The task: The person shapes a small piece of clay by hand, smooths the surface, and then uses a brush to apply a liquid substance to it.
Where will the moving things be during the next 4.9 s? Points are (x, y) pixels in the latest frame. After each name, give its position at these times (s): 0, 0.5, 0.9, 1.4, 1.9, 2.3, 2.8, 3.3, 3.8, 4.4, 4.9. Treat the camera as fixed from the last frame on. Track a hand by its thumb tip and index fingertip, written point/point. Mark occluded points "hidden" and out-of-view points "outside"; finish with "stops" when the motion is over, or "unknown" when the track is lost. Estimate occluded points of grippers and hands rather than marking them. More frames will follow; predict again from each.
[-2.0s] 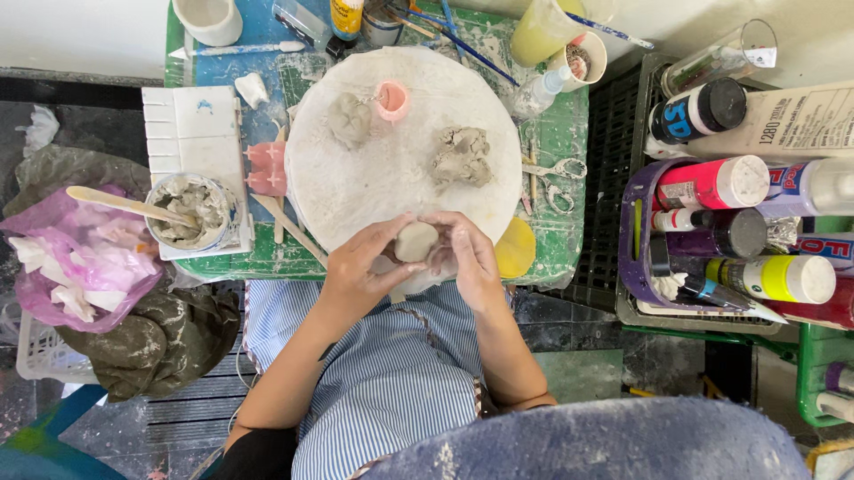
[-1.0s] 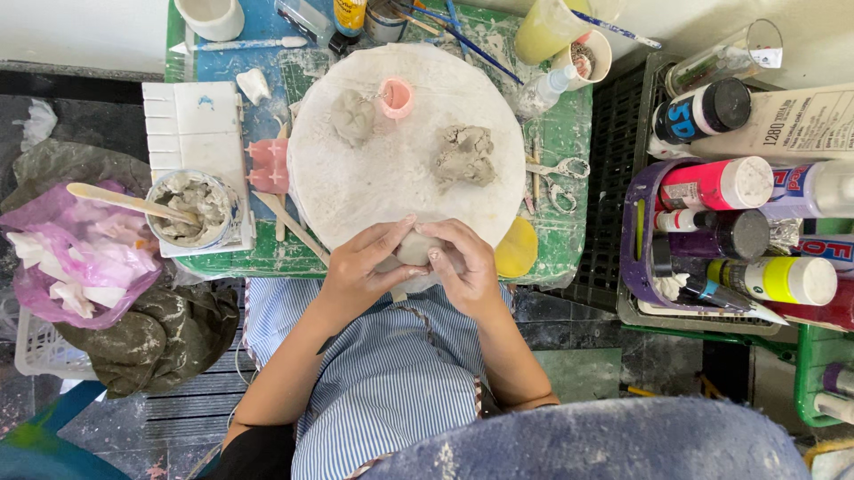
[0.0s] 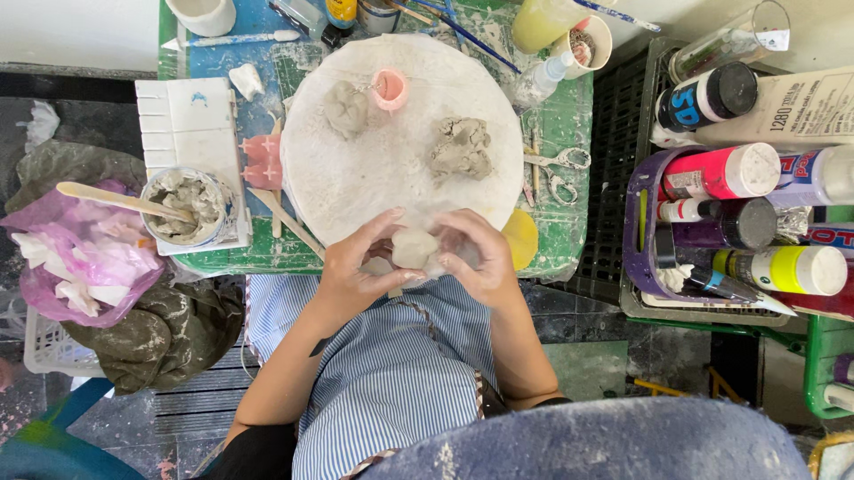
left hand: (417, 277)/(399, 213) (422, 268)/(410, 216) (420, 285)/(414, 218) (421, 288)/(413, 220) (416, 268)/(406, 221) (424, 270)/(411, 225) (419, 268)/(401, 223) (417, 264)/(396, 221) (418, 265)/(401, 219) (418, 263)/(397, 226) (419, 261)/(399, 238)
right hand: (440, 256)/(438, 221) (434, 254)/(430, 233) (439, 249)/(438, 236) (435, 252)/(436, 218) (441, 248)/(437, 217) (433, 249)/(429, 217) (430, 250)/(426, 212) (433, 247)/(447, 222) (434, 241)/(440, 224) (433, 245)/(440, 215) (435, 247)/(448, 237)

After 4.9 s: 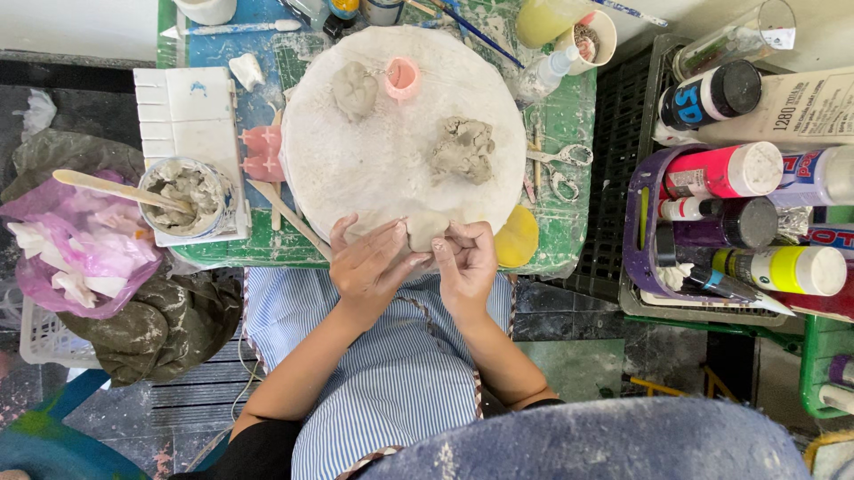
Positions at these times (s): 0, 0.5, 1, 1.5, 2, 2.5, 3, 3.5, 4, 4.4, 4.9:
small smooth gray clay piece: (426, 229) (426, 229) (426, 236) (418, 240) (426, 247) (427, 237) (428, 237) (429, 236) (410, 240) (412, 252) (385, 232)
left hand: (423, 257)/(404, 232) (430, 252)/(404, 211) (431, 261)/(406, 218) (422, 253)/(405, 215) (421, 273)/(397, 221) (417, 269)/(387, 207) (411, 258)/(403, 213) (409, 263)/(393, 221) (427, 266)/(408, 204) (425, 282)/(414, 218) (407, 261)/(384, 197)
right hand: (439, 242)/(453, 233) (432, 244)/(451, 214) (460, 237)/(445, 215) (426, 266)/(432, 204) (449, 259)/(450, 209) (433, 256)/(453, 221) (422, 257)/(444, 218) (423, 256)/(443, 224) (423, 257)/(420, 257) (409, 267)/(421, 241) (405, 264)/(423, 232)

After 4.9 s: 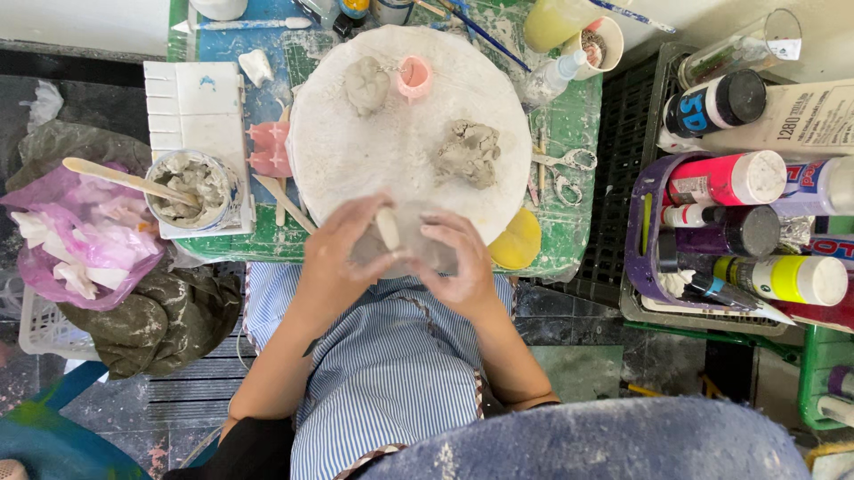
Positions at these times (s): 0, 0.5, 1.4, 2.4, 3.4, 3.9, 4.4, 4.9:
left hand: (410, 259)/(388, 194) (388, 252)/(350, 214) (386, 262)/(355, 231) (371, 231)/(368, 215) (377, 233)/(364, 184) (387, 250)/(364, 197) (403, 253)/(382, 202) (400, 250)/(372, 193)
right hand: (408, 262)/(427, 230) (426, 245)/(443, 197) (414, 243)/(431, 198) (420, 238)/(431, 200) (404, 258)/(391, 236) (429, 242)/(428, 199) (400, 245)/(401, 200) (400, 243)/(399, 198)

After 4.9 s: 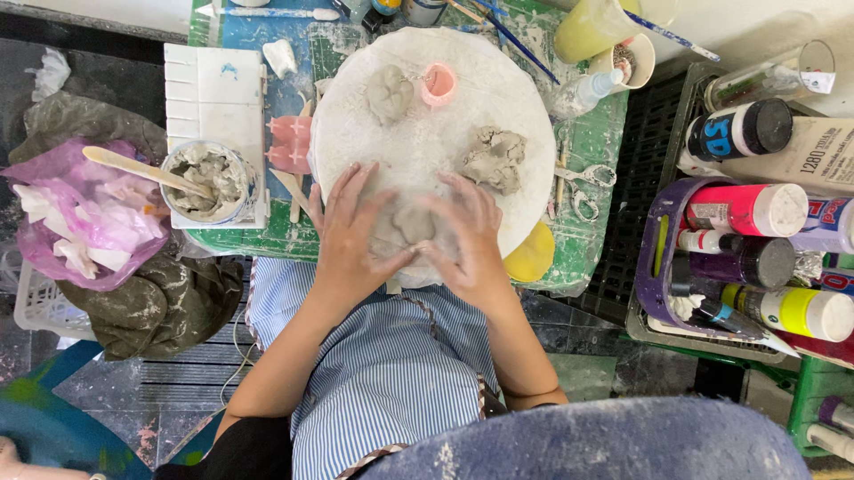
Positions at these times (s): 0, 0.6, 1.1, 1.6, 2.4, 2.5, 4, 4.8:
small smooth gray clay piece: (414, 223) (432, 238) (424, 256) (427, 260) (407, 194) (407, 194) (407, 194) hidden
large rough gray clay lump: (491, 160) (491, 160) (491, 160) (491, 160) (497, 161) (497, 159) (467, 170) (464, 176)
left hand: (417, 252)/(395, 192) (424, 258)/(418, 218) (420, 284)/(423, 225) (418, 285)/(425, 222) (422, 233)/(412, 170) (448, 224)/(438, 154) (344, 223)/(339, 203) (434, 212)/(408, 132)
right hand: (420, 244)/(423, 200) (457, 253)/(480, 213) (447, 268)/(456, 234) (437, 281)/(436, 236) (510, 162)/(517, 132) (513, 157)/(517, 134) (443, 165)/(461, 159) (444, 167)/(463, 164)

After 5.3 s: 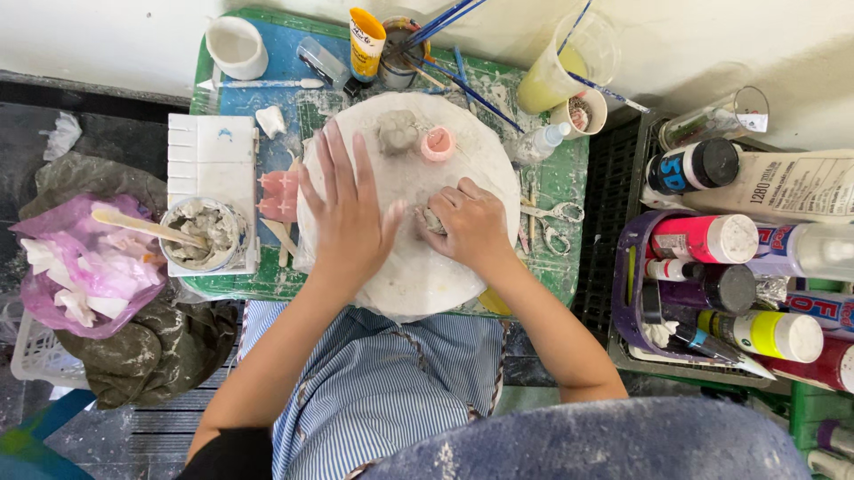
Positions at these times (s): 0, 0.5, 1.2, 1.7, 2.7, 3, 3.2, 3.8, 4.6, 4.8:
small smooth gray clay piece: hidden hidden (375, 229) (374, 233) (349, 196) stops
large rough gray clay lump: (440, 219) (438, 220) (437, 221) (439, 219) (470, 267) (447, 264) (448, 265) (467, 215) (492, 211) (479, 208)
small rough gray clay chunk: hidden hidden hidden hidden hidden hidden hidden (520, 221) (520, 249) (508, 262)
left hand: (408, 205)/(356, 141) (401, 169)/(357, 102) (374, 261)/(389, 181) (375, 263)/(397, 185) (462, 300)/(444, 238) (455, 256)/(451, 250) (447, 254)/(443, 254) (459, 236)/(454, 201) (473, 238)/(497, 206) (460, 254)/(464, 221)
right hand: (420, 217)/(441, 215) (420, 215)/(438, 212) (420, 217)/(437, 214) (421, 217)/(439, 213) (519, 246)/(485, 248) (472, 265)/(456, 246) (451, 253)/(448, 249) (527, 224)/(532, 203) (568, 230)/(522, 240) (552, 232)/(519, 242)

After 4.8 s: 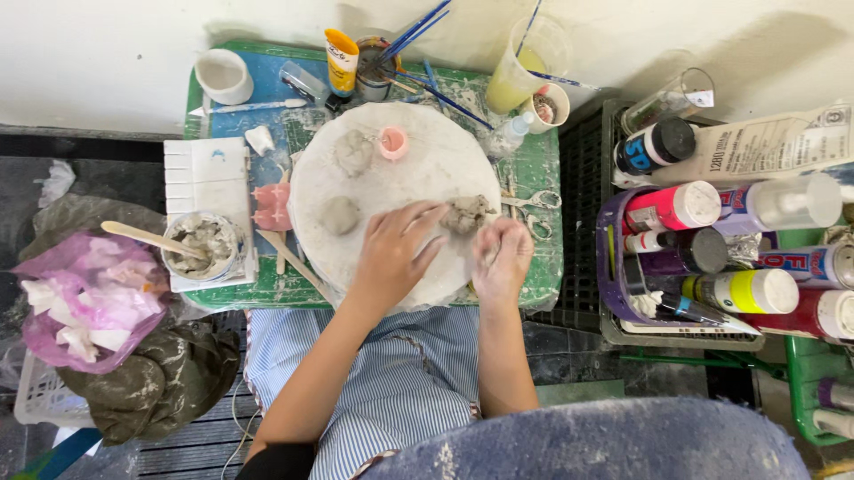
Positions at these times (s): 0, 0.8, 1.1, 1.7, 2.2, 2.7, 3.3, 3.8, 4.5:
small rough gray clay chunk: (491, 251) (420, 247) (390, 246) stops
round tub of wet clay: (203, 248) (203, 248) (199, 249) (220, 280) (240, 293) (224, 268) (238, 270) (227, 286) (203, 274)
flat wooden stick: (152, 239) (152, 239) (125, 241) (212, 273) (249, 278) (268, 273) (262, 257) (277, 263) (284, 272)
left hand: (443, 243)/(443, 210) (236, 273)/(119, 266) (248, 253)/(151, 236) (266, 304)/(173, 248) (275, 327)/(206, 255) (270, 291)/(166, 253) (288, 294)/(185, 252) (272, 310)/(177, 260) (254, 294)/(143, 259)
right hand: (529, 218)/(499, 230) (327, 263)/(309, 239) (135, 236)/(115, 216) (234, 270)/(221, 270) (281, 272)/(276, 266) (293, 255)/(287, 257) (298, 239)/(302, 231) (306, 248)/(305, 245) (312, 239)/(306, 258)

